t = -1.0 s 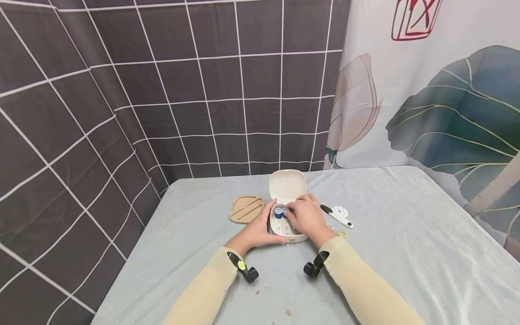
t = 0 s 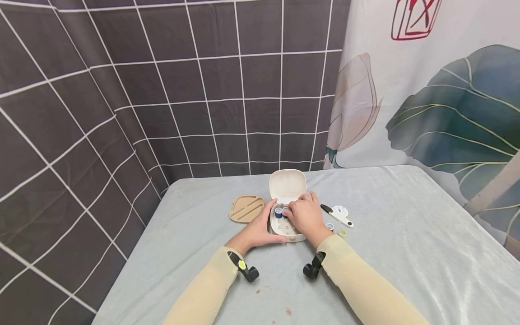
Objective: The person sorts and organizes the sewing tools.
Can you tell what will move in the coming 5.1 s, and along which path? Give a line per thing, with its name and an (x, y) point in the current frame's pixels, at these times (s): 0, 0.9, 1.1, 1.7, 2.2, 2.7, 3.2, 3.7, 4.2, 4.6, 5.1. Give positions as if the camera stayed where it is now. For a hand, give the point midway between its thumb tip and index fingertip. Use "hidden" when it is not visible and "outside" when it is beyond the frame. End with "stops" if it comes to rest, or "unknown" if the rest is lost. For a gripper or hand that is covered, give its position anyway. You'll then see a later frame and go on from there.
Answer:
maroon thread spool: (330, 227) (330, 227) (330, 227) (330, 227) (330, 228) (330, 228) (331, 228) (332, 220) (319, 211) (305, 208) (296, 210)
right hand: (290, 212) (290, 213) (292, 209) (322, 208) (326, 224) (333, 229) (333, 230) (335, 220) (322, 210) (307, 206) (298, 208)

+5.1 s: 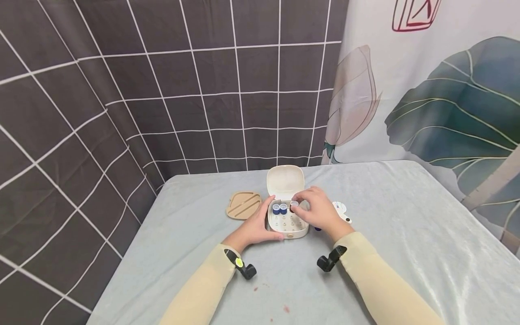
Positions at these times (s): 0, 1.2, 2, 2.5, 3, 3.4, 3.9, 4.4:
maroon thread spool: (294, 207) (279, 214) stops
right hand: (295, 205) (281, 215) (279, 216) (279, 218) (279, 218) (280, 218) (279, 217) (287, 207)

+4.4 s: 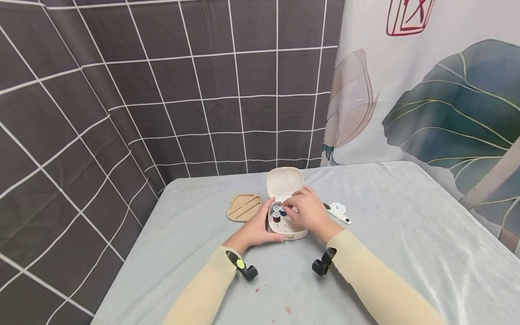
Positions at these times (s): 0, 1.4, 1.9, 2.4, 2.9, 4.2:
purple thread spool: hidden (319, 225) (318, 224) (309, 209) (292, 209) (285, 215)
right hand: (287, 208) (319, 222) (319, 221) (310, 205) (293, 207) (286, 214)

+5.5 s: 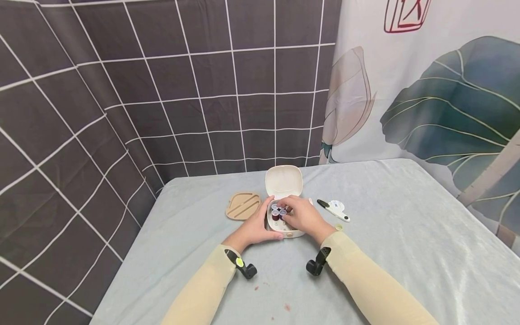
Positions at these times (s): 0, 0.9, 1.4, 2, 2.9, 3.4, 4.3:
right hand: (284, 213) (307, 200) (306, 213) (303, 216) stops

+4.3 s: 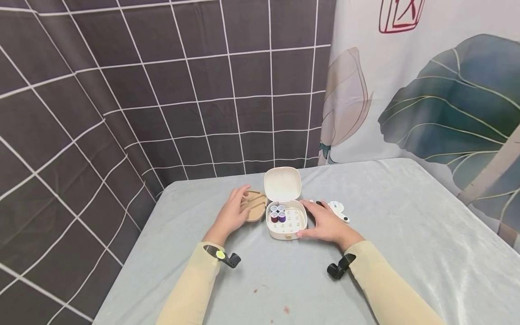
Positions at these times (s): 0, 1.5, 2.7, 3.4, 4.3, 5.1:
tan divider tray: (251, 207) (284, 210) (288, 216) stops
left hand: (252, 197) (286, 200) (293, 207) (293, 207) (292, 209) (288, 207)

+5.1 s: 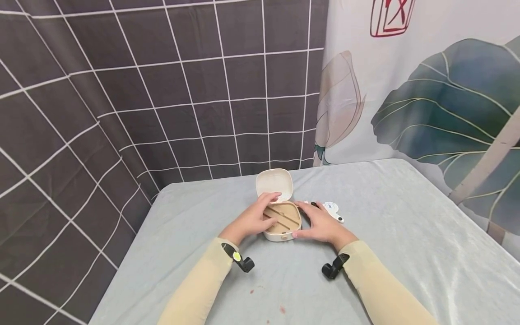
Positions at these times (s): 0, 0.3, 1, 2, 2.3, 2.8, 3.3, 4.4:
black and white thread snips: (335, 215) (335, 215) (335, 215) (323, 209) (324, 209) (325, 210) (324, 209) (306, 206)
left hand: (283, 208) (279, 214) (278, 218) stops
right hand: (297, 218) (296, 218) (296, 218) (325, 201) (327, 204) (328, 203) (328, 203) (308, 199)

